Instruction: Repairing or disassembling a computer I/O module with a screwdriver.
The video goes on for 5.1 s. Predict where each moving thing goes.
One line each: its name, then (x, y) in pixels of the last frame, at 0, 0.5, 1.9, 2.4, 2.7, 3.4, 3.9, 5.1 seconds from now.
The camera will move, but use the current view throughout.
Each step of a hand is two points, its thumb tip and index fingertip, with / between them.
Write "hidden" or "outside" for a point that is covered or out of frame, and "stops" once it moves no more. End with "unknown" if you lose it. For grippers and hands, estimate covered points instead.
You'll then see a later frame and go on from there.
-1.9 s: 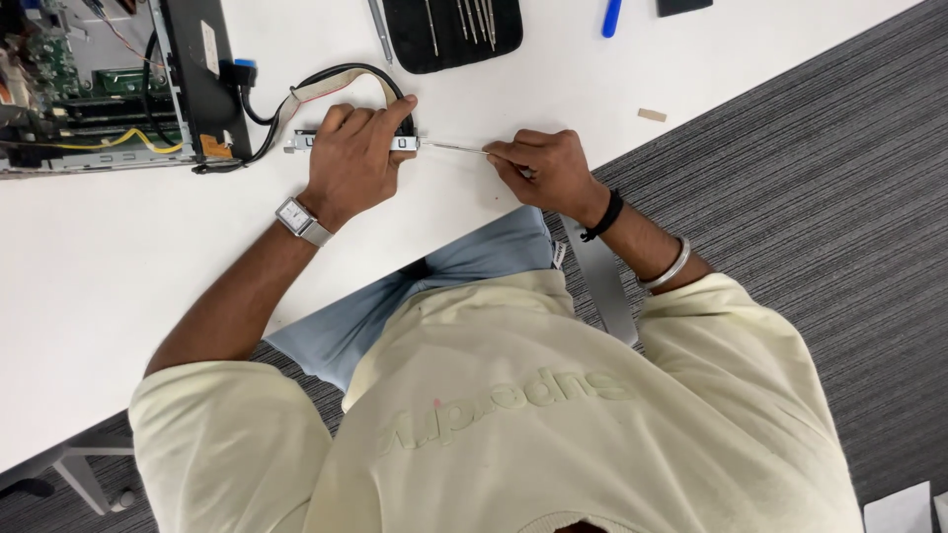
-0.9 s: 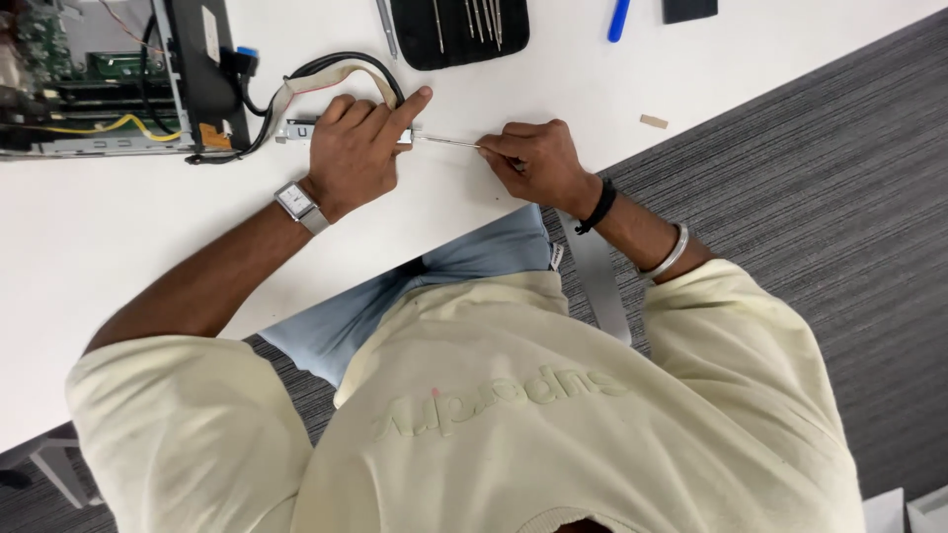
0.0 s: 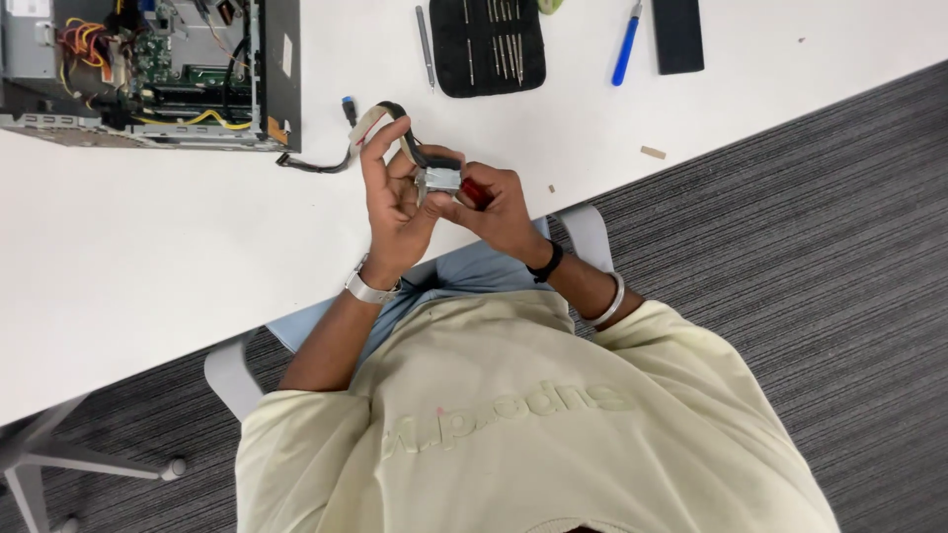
metal I/O module with cables: (440, 178) (435, 172) (422, 154) (406, 144) (386, 139) (392, 144) (391, 144) (403, 171)
red-handled screwdriver: (468, 188) (464, 156) (472, 136) (480, 132) (484, 130) (450, 117) (465, 133) (455, 156)
left hand: (444, 198)/(405, 121) (438, 229)/(352, 167) (434, 169)/(422, 130) (421, 166)/(416, 138) (421, 158)/(417, 132) (419, 155)/(426, 133) (426, 158)/(431, 138) (439, 185)/(447, 171)
right hand: (437, 208)/(440, 185) (460, 170)/(453, 132) (460, 149)/(446, 138) (529, 281)/(521, 287) (458, 161)/(467, 122) (428, 151)/(459, 155) (448, 166)/(451, 156) (461, 180)/(478, 162)

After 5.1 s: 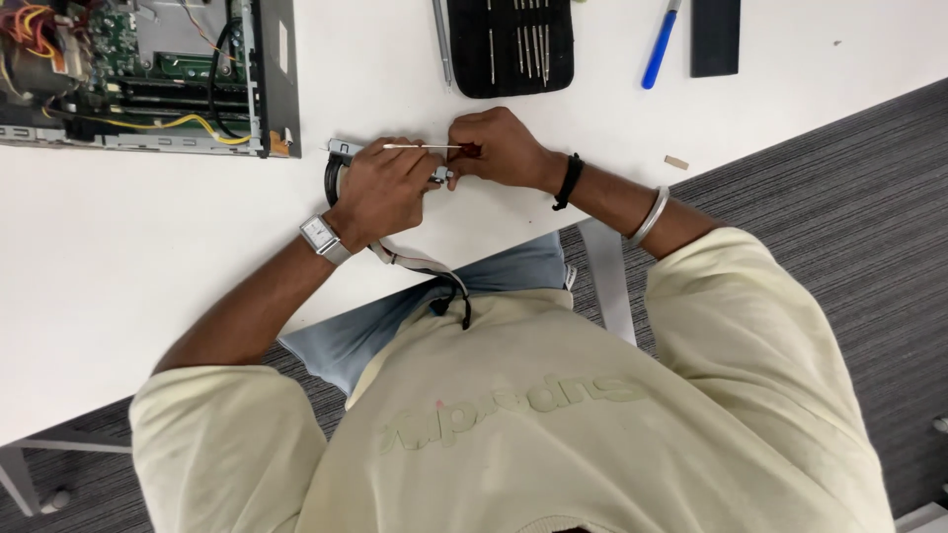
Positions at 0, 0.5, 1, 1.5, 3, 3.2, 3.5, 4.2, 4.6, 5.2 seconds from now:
metal I/O module with cables: (388, 161) (377, 140) stops
red-handled screwdriver: (444, 147) (507, 153) (504, 168) stops
left hand: (427, 178)/(435, 163) (426, 162)/(421, 145) stops
right hand: (450, 172)/(469, 154) (514, 167)/(510, 154) (512, 180)/(509, 164) (511, 183)/(508, 167) (515, 179)/(507, 166) (516, 176)/(507, 164) (517, 177)/(508, 166) (513, 172)/(506, 160) stops

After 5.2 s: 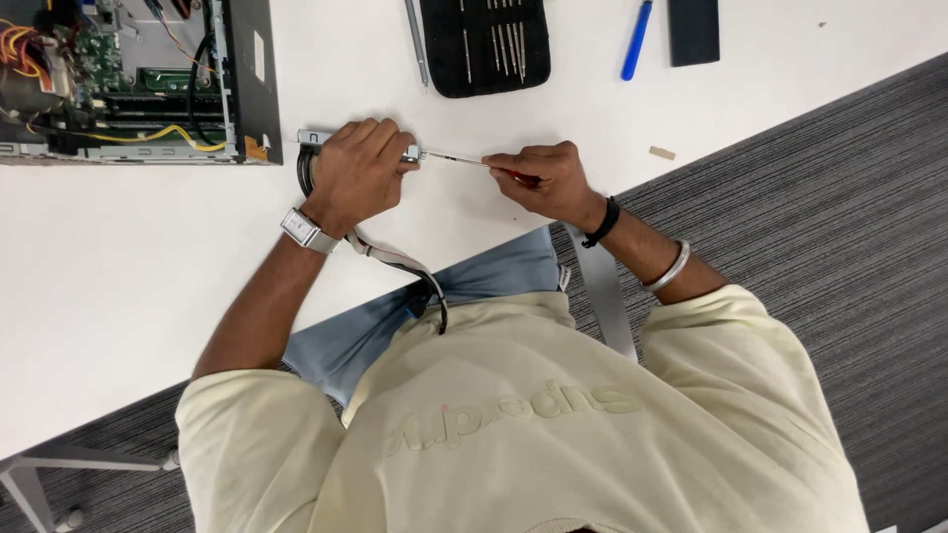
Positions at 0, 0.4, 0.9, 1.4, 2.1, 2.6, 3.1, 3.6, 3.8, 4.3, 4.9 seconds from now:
metal I/O module with cables: (360, 147) (363, 142) (357, 42) (362, 85) (368, 133) (362, 136) (363, 134) (360, 138) (358, 139) (357, 140) (344, 136)
red-handled screwdriver: (484, 164) (485, 156) (497, 105) (497, 104) (493, 155) (486, 162) (487, 164) (486, 163) (485, 162) (481, 163) (471, 148)
left hand: (409, 160)/(406, 147) (407, 157)/(405, 148) (375, 44)/(348, 33) outside (404, 149)/(404, 126) (410, 154)/(392, 137) (410, 154)/(394, 138) (408, 155)/(392, 144) (406, 154)/(390, 145) (409, 155)/(390, 147) (392, 152)/(385, 145)
right hand: (495, 171)/(487, 158) (494, 162)/(486, 150) (513, 114)/(504, 108) (509, 114)/(501, 107) (505, 162)/(496, 149) (499, 169)/(491, 154) (499, 170)/(488, 156) (496, 168)/(487, 157) (495, 168)/(488, 159) (490, 169)/(481, 158) (481, 159)/(474, 149)

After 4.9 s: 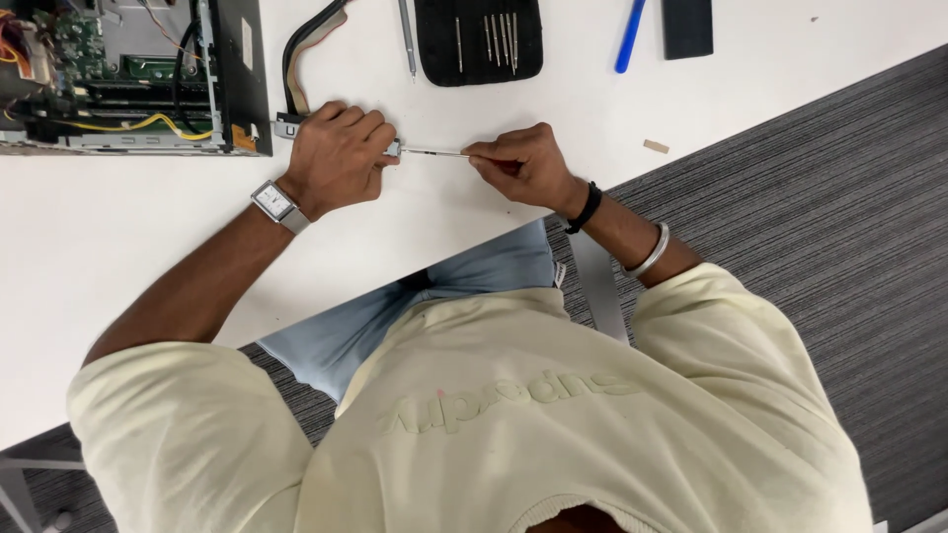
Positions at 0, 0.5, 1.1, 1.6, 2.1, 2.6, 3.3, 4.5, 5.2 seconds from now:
metal I/O module with cables: (339, 138) (343, 148) (344, 153) (346, 147) (61, 211) outside outside (21, 144) (22, 132)
red-handled screwdriver: (465, 154) (466, 164) (468, 169) (476, 145) (486, 92) (437, 105) (247, 119) (472, 151) (472, 160)
open desktop computer case: (126, 70) (126, 70) (126, 70) (126, 70) (126, 70) (126, 70) (110, 63) (300, 113) (286, 134)
left hand: (386, 155)/(379, 148) (389, 162)/(376, 155) (392, 167)/(377, 159) (400, 150)/(381, 133) (4, 154)/(40, 138) outside (106, 204)/(83, 188) (42, 176)/outside outside
right hand: (474, 164)/(467, 155) (480, 175)/(471, 161) (480, 175)/(471, 165) (480, 145)/(476, 141) (500, 100)/(495, 98) (456, 144)/(417, 135) (276, 160)/(270, 139) (470, 185)/(481, 174) (476, 186)/(466, 173)

